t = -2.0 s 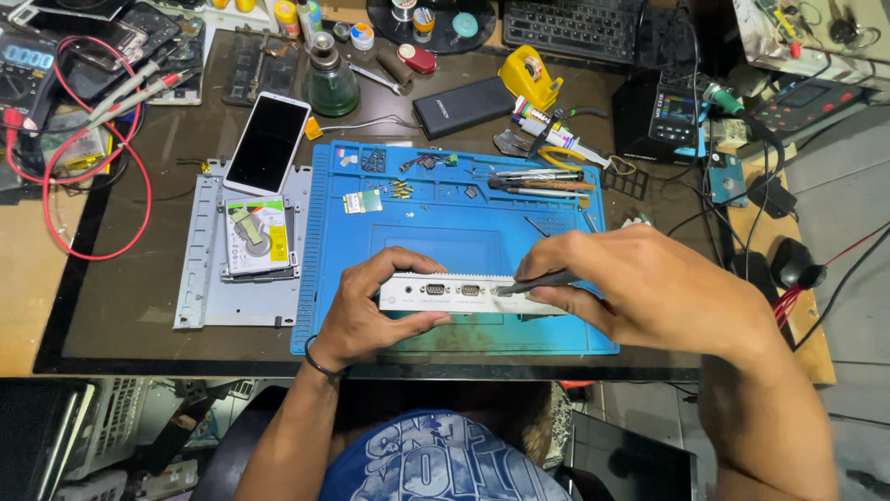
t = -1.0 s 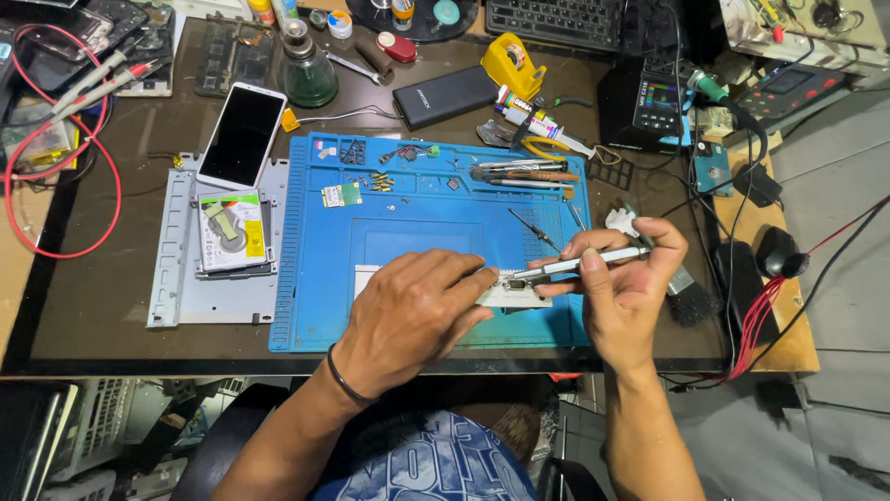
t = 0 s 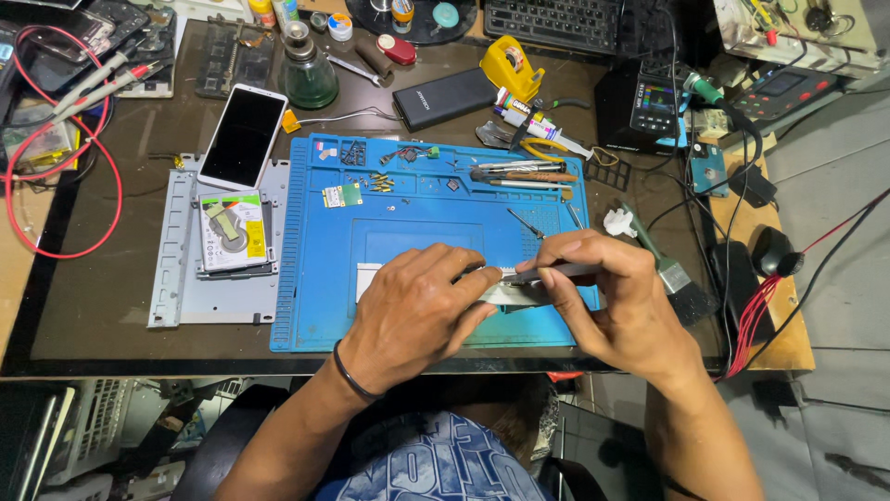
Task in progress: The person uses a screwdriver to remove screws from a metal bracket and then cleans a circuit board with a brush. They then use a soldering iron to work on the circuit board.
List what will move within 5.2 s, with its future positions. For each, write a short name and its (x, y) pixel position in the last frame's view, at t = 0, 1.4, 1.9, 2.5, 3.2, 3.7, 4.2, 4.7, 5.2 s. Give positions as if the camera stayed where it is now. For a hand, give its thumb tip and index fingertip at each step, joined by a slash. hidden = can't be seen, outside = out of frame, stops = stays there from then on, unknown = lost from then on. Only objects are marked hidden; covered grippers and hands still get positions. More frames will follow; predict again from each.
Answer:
silver precision screwdriver: (570, 271) (553, 280) (551, 278) (539, 280) (541, 276) stops
left hand: (494, 306)/(494, 278) (495, 289)/(492, 283) (494, 286)/(493, 284) (496, 290)/(500, 280) (490, 291)/(491, 286) (493, 291)/(493, 283) (489, 293)/(501, 271) (485, 297)/(495, 275) (447, 307)/(441, 262)
right hand: (552, 281)/(576, 251) (547, 293)/(553, 278) (550, 290)/(558, 278) (542, 290)/(568, 280) (558, 284)/(577, 281) (543, 302)/(558, 273) (517, 294)/(578, 283) (522, 289)/(576, 275) (534, 291)/(581, 282)

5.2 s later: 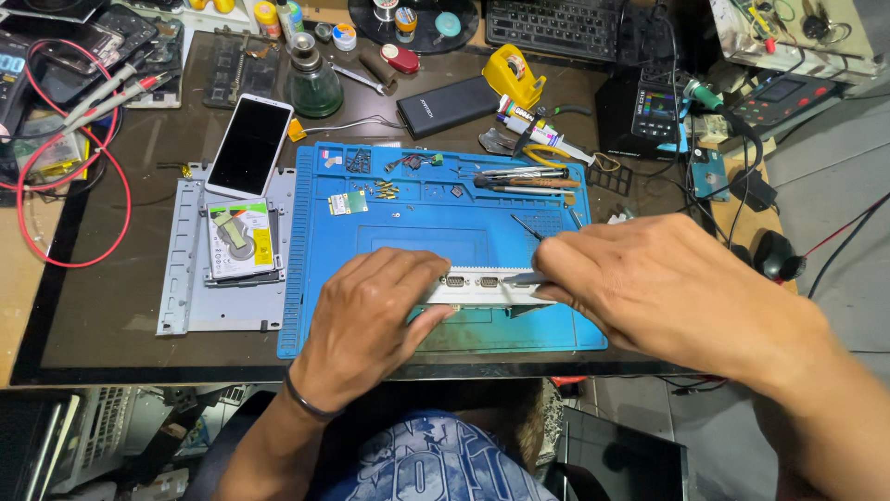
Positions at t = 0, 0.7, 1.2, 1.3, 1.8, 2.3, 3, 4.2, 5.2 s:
silver precision screwdriver: (542, 277) (546, 279) (542, 275) (542, 274) (537, 279) (550, 278) (593, 287) (553, 286) (556, 280)
left hand: (453, 312)/(447, 268) (454, 318)/(444, 274) (453, 320)/(443, 277) (455, 318)/(443, 277) (455, 317)/(442, 274) (454, 312)/(448, 273) (513, 298)/(512, 282) stops
right hand: (540, 296)/(587, 287) (532, 299)/(590, 278) (524, 280)/(584, 262) (544, 299)/(568, 279) (530, 293)/(577, 278) (528, 301)/(526, 269) (580, 300)/(591, 272) (560, 295)/(587, 288) (541, 304)/(600, 280)

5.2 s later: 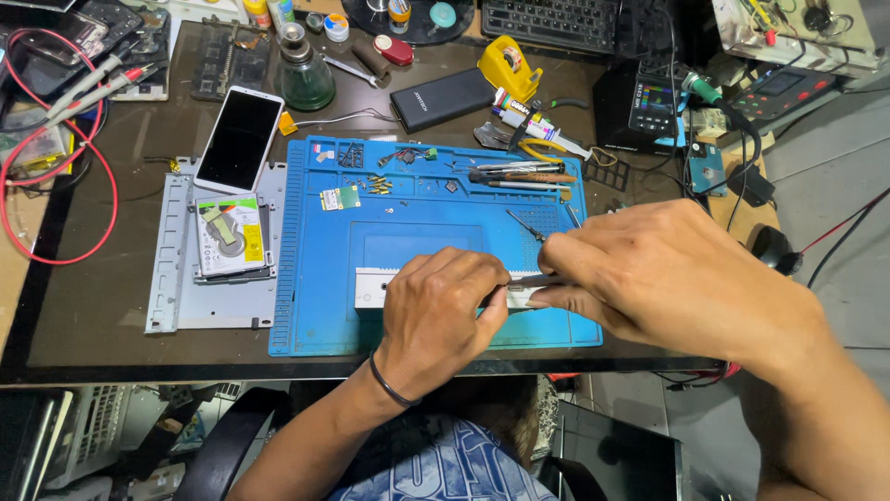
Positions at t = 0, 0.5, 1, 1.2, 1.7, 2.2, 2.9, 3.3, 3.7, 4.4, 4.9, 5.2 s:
silver precision screwdriver: (549, 280) (552, 275) (544, 278) (543, 281) (544, 277) (551, 277) (546, 278) (543, 281) (546, 278) (539, 284) (612, 269) (609, 269)
left hand: (501, 292)/(501, 285) (501, 291)/(501, 284) (499, 290)/(505, 284) (499, 290)/(503, 284) (493, 295)/(504, 278) (479, 314)/(458, 266) (475, 316)/(453, 274) (474, 317)/(453, 275) (474, 317)/(454, 275) (475, 316)/(456, 274) (526, 319)/(521, 278) (526, 317)/(525, 280)
right hand: (534, 305)/(594, 280) (547, 298)/(590, 272) (527, 295)/(590, 278) (549, 296)/(584, 284) (528, 294)/(597, 276) (558, 290)/(576, 271) (542, 298)/(583, 278) (528, 302)/(585, 278) (531, 296)/(589, 269) (558, 281)/(577, 279) (591, 279)/(615, 248) (591, 276)/(610, 250)

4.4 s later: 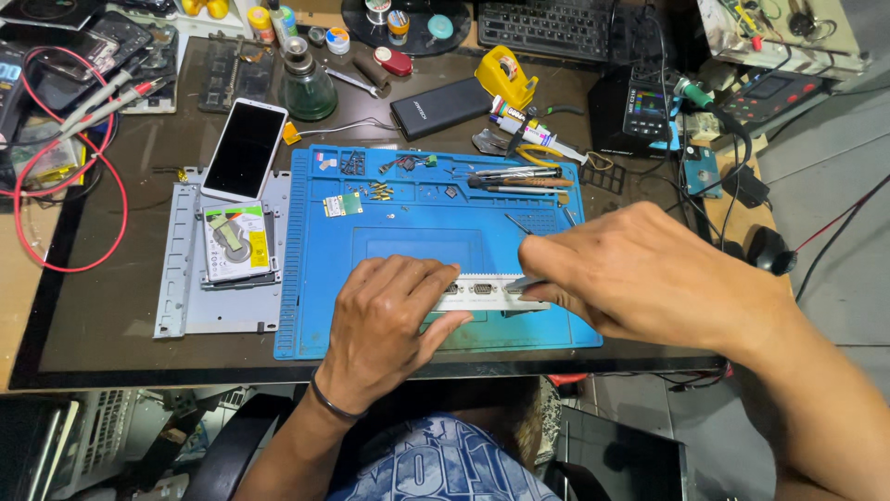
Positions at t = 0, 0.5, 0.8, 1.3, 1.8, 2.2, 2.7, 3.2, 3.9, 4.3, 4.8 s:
silver precision screwdriver: (537, 281) (606, 264) (603, 265) (582, 279) (571, 273) (566, 273) (567, 276) (573, 274) (566, 283) (655, 263) (559, 251)
left hand: (474, 313)/(456, 273) (525, 317)/(519, 277) (525, 315)/(523, 279) (524, 314)/(525, 282) (524, 314)/(524, 279) (525, 314)/(523, 280) (525, 316)/(524, 282) (525, 314)/(522, 280) (526, 313)/(525, 274) (460, 314)/(447, 264) (402, 303)/(404, 284)
right hand: (555, 277)/(573, 275) (586, 274)/(609, 244) (586, 272)/(604, 247) (578, 291)/(582, 277) (568, 286)/(613, 270) (563, 287)/(621, 271) (547, 283)/(612, 260) (574, 287)/(606, 270) (555, 297)/(605, 273) (656, 278)/(688, 264) (565, 259)/(568, 250)

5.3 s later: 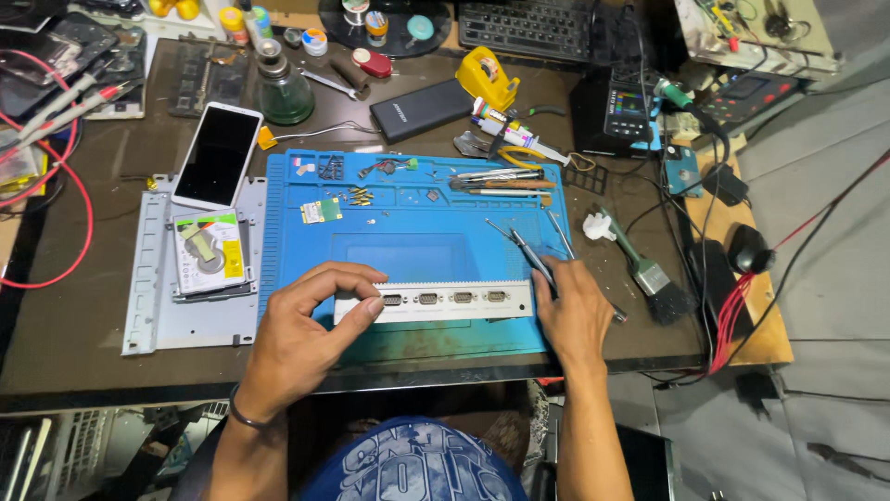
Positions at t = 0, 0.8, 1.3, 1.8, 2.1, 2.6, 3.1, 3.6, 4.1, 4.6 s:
silver precision screwdriver: (537, 262) (529, 246) (537, 231) (483, 175) (497, 176) stops
left hand: (377, 301)/(377, 300) (378, 315)/(376, 318) (373, 314)/(371, 315) (375, 305)/(373, 309) (373, 305)/(365, 266) (344, 326)/(342, 262) (356, 295)/(337, 290) (357, 278)/(340, 305) (327, 314)/(333, 316) (365, 400)/(364, 395)
right hand: (536, 274)/(543, 262) (528, 245)/(527, 238) (529, 234)/(533, 219) (499, 189)/(479, 169) (513, 205)/(507, 185) (503, 317)/(507, 270) (475, 296)/(480, 275) (479, 281)/(493, 276) (524, 302)/(516, 274) (513, 302)/(509, 275)

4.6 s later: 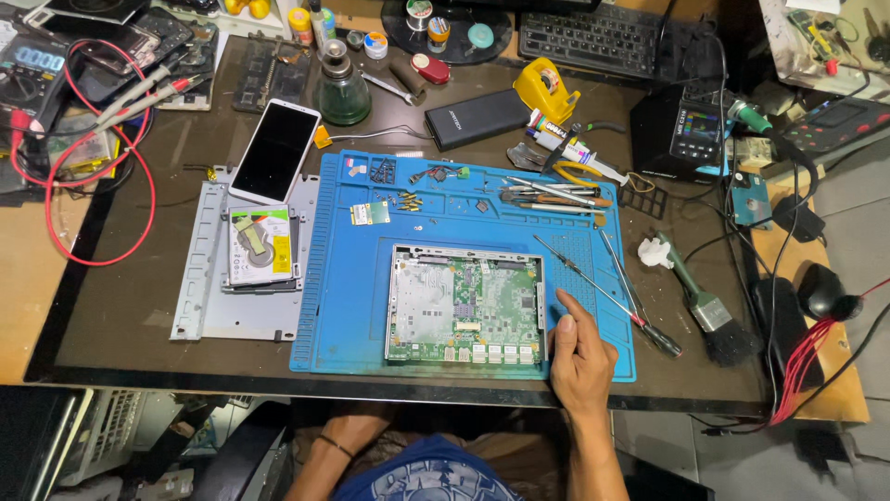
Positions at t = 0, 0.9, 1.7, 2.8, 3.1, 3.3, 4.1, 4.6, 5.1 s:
left hand: (394, 406)/(393, 401) (466, 446)/(451, 443) (444, 430)/(451, 429) (385, 224)/(390, 226) (407, 171)/(409, 158) (406, 179)/(398, 178) (351, 174)/(350, 174) (364, 219)/(364, 206) (364, 221)/(362, 210)
right hand: (566, 324)/(562, 294) (557, 326)/(556, 295) (551, 331)/(549, 303) (493, 212)/(502, 211) (486, 211)/(494, 215) (482, 204)/(491, 209) (484, 208)/(491, 204) (487, 183)/(479, 174) (551, 267)/(540, 258)

